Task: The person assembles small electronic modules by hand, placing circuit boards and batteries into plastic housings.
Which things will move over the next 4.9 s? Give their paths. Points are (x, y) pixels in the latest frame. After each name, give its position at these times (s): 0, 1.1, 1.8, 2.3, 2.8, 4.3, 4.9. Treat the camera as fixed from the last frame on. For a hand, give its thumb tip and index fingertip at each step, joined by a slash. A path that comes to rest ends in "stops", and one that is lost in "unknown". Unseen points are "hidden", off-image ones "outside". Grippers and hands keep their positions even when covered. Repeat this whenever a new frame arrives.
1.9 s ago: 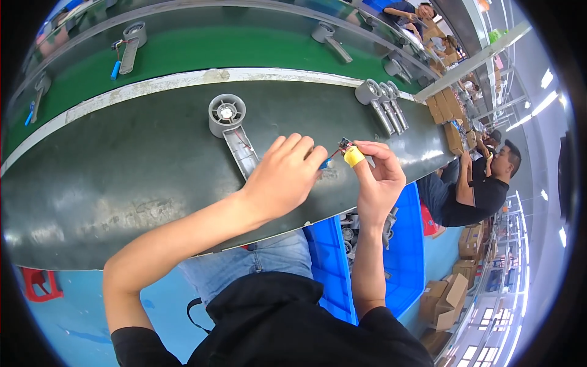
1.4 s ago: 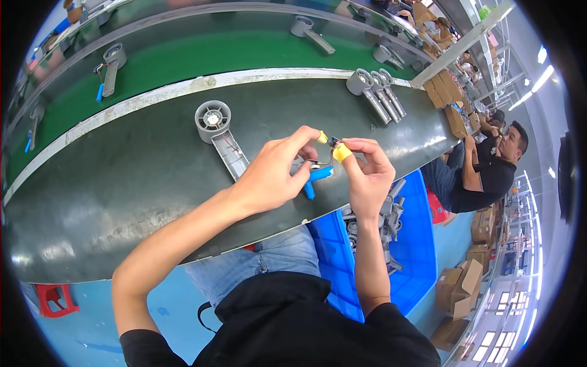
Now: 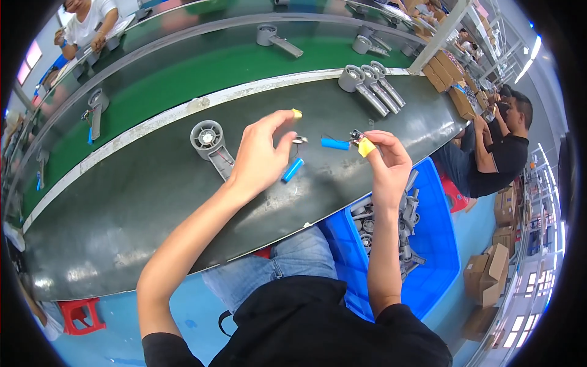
gray fan housing: (215, 150) (215, 150) (215, 150) (213, 156) (210, 159) (201, 159) (190, 164)
blue battery with circuit board: (293, 169) hidden (194, 175) (187, 176) (197, 199) (194, 193) (186, 196)
blue battery with circuit board: (337, 144) (268, 153) stops
left hand: (299, 135)/(300, 119) (218, 167)/(223, 154) (210, 165)/(212, 158) (199, 171)/(203, 158) (209, 186)/(210, 161) (206, 179)/(210, 169) (204, 181)/(210, 165)
right hand: (366, 147)/(366, 137) (245, 166)/(240, 159) (229, 167)/(221, 160) (228, 161)/(219, 150) (225, 165)/(217, 155) (228, 169)/(224, 159) (226, 169)/(222, 160)

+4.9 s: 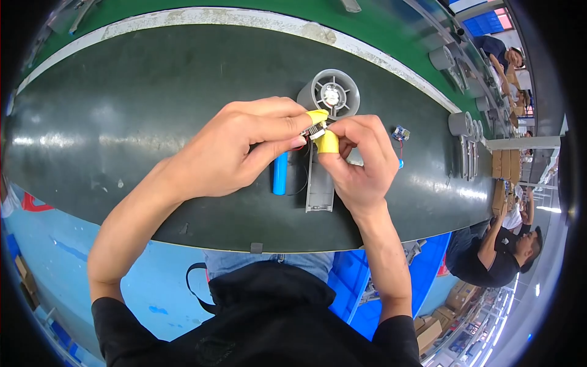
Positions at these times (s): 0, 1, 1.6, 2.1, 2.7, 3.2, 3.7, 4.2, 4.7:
gray fan housing: (326, 128) (376, 42) outside stops
blue battery with circuit board: (281, 170) (310, 68) outside stops
blue battery with circuit board: (401, 160) (401, 160) (401, 160) (399, 178) hidden hidden (332, 124) (305, 122) (295, 146)
gray fan housing: (350, 5) (350, 5) outside (300, 110) (337, 131) (337, 131) (344, 135) stops
left hand: (296, 142)/(316, 125) (337, 16)/(346, 22) outside (329, 101)/(326, 42) (327, 132)/(328, 125) (319, 138)/(320, 129) (298, 124)/(316, 99) (294, 127)/(310, 124) (314, 137)/(315, 136)
right hand: (323, 139)/(333, 128) (358, 83)/(365, 61) (399, 42)/(392, 35) (397, 155)/(399, 138) (377, 163)/(381, 142) (339, 145)/(333, 123) (331, 144)/(338, 129) (338, 146)/(340, 133) (328, 146)/(330, 133)

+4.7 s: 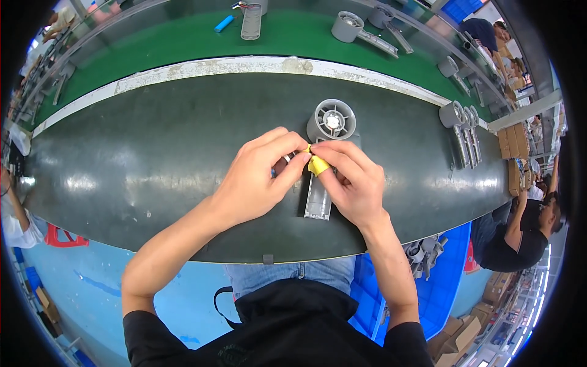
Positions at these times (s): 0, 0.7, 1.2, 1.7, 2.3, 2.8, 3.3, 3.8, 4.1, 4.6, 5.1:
blue battery with circuit board: (278, 167) (306, 147) (296, 183) (294, 186) (290, 184) (289, 184) (204, 59) (172, 27) (154, 9) stops
gray fan housing: (326, 154) (329, 153) (330, 154) (328, 160) (326, 162) (330, 162) (228, 19) outside (171, 2) stops
gray fan housing: (359, 32) (359, 32) (359, 32) (359, 32) (359, 32) (359, 32) (359, 32) (359, 32) (274, 15) (427, 128) (431, 139)
gray fan housing: (388, 26) (388, 26) (388, 26) (388, 26) (388, 26) (388, 26) (388, 26) outside outside (445, 127) (448, 134)
gray fan housing: (452, 72) (452, 72) (452, 72) (452, 72) (452, 72) (452, 72) (452, 72) (452, 72) (452, 72) (452, 72) (405, 47)
left hand: (304, 158)/(305, 157) (301, 157)/(310, 140) (297, 172)/(310, 150) (299, 175)/(311, 153) (293, 177)/(314, 158) (292, 164)/(309, 146) (223, 21)/(220, 17) (239, 13)/outside (242, 30)/(263, 6) (394, 108)/(419, 95) (411, 48)/(392, 25)
right hand: (319, 164)/(317, 152) (325, 165)/(324, 151) (325, 165)/(325, 151) (322, 168)/(327, 157) (320, 173)/(322, 161) (331, 186)/(345, 160) (241, 34)/(245, 20) (333, 9)/(346, 5) (329, 16)/(324, 24) (445, 144)/(440, 140) (471, 96)/(468, 97)

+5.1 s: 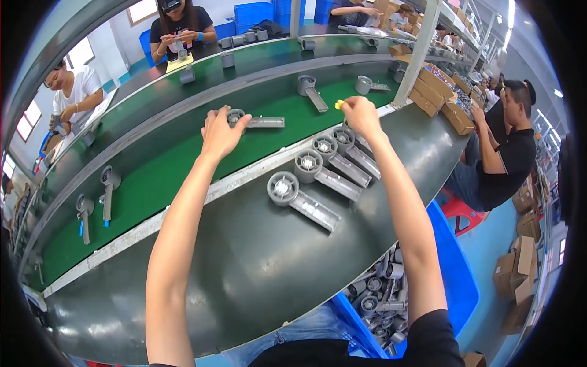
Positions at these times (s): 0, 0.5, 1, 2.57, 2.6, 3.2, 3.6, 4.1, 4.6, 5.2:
gray fan housing: (299, 199) (299, 199) (299, 199) (299, 199) (299, 199) (299, 199) (299, 199) (301, 194) (293, 186) (291, 182)
gray fan housing: (323, 174) (323, 174) (323, 174) (323, 174) (323, 174) (323, 174) (323, 174) (318, 172) (308, 169) (308, 169)
gray fan housing: (251, 121) (226, 125) (402, 279) hidden hidden hidden hidden hidden hidden hidden
gray fan housing: (311, 91) (308, 89) (452, 247) hidden hidden hidden hidden hidden hidden hidden
gray fan housing: (370, 85) (370, 85) (370, 85) (350, 92) (347, 92) (452, 240) hidden hidden hidden hidden
left hand: (251, 121)/(230, 110) (227, 122)/(204, 113) (383, 280)/(402, 243) (336, 254)/(322, 259) (335, 254)/(321, 259) (337, 241)/(324, 247) (317, 210)/(298, 207) (305, 177)/(277, 154) (299, 165)/(275, 142) (296, 162)/(279, 141)
right hand: (341, 105)/(342, 106) (330, 94)/(329, 101) (457, 266)/(449, 273) (363, 103)/(365, 89) (361, 104)/(364, 91) (451, 259)/(456, 260) (425, 296)/(434, 291) (335, 195)/(344, 177) (354, 178)/(361, 164) (365, 160)/(365, 154)

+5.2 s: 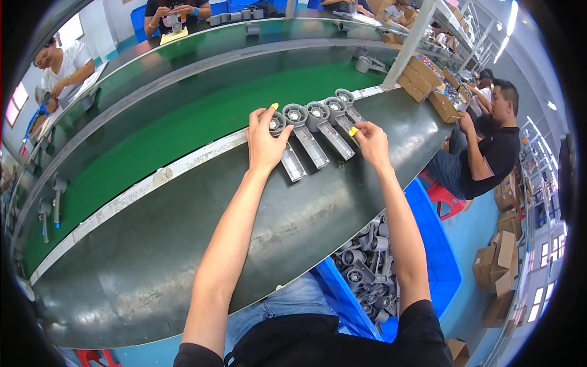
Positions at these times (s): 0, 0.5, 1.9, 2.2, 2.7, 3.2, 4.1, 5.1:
gray fan housing: (350, 106) (352, 107) (363, 110) stops
small cardboard box: (444, 106) (444, 106) (444, 106) (444, 106) (444, 106) (444, 106) (445, 110) (399, 171)
pile of blue batteries with circuit boards: hidden hidden hidden hidden hidden hidden (439, 112) (387, 184)
left hand: (290, 128)/(275, 108) (291, 128)/(272, 108) (291, 127)/(271, 107) (291, 126)/(271, 106) (255, 111)/(248, 110) (233, 122)/(239, 136) (223, 126)/(234, 138) (253, 114)/(256, 128)
right hand: (355, 133)/(355, 127) (359, 121)/(365, 114) (325, 147)/(334, 131) (311, 152)/(321, 137) (377, 174)/(380, 171) (428, 132)/(430, 135) (436, 123)/(438, 121) (413, 224)/(411, 216)

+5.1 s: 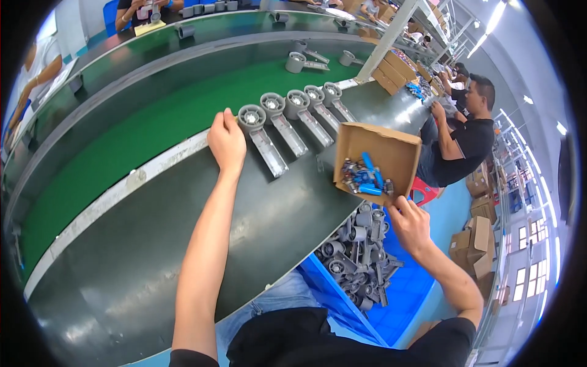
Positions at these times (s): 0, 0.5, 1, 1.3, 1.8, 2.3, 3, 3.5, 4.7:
small cardboard box: (377, 163) (344, 158) (404, 119) (393, 110) (386, 112) stops
pile of blue batteries with circuit boards: (365, 176) (281, 224) stops
pair of blue batteries with circuit boards: hidden (327, 183) (291, 171) (291, 171) (291, 171) (308, 160) (340, 187) (343, 187) (265, 244)
gray fan housing: (304, 63) (304, 63) (304, 63) (304, 63) (304, 63) (304, 63) (267, 72) (180, 123) (170, 232)
left hand: (227, 109)/(229, 124) (225, 109)/(230, 124) (227, 109)/(230, 123) (227, 110)/(231, 125) (241, 108)/(230, 107) (260, 124)/(238, 100) (266, 76)/(247, 62) (170, 135)/(157, 105) (259, 262)/(257, 251)
right hand: (393, 214)/(390, 206) (378, 217)/(378, 213) (415, 155)/(413, 151) (401, 126)/(404, 120) (298, 165)/(298, 152) (328, 148)/(327, 129) (362, 171)/(347, 165) (368, 164)/(350, 155) (288, 209)/(266, 190)

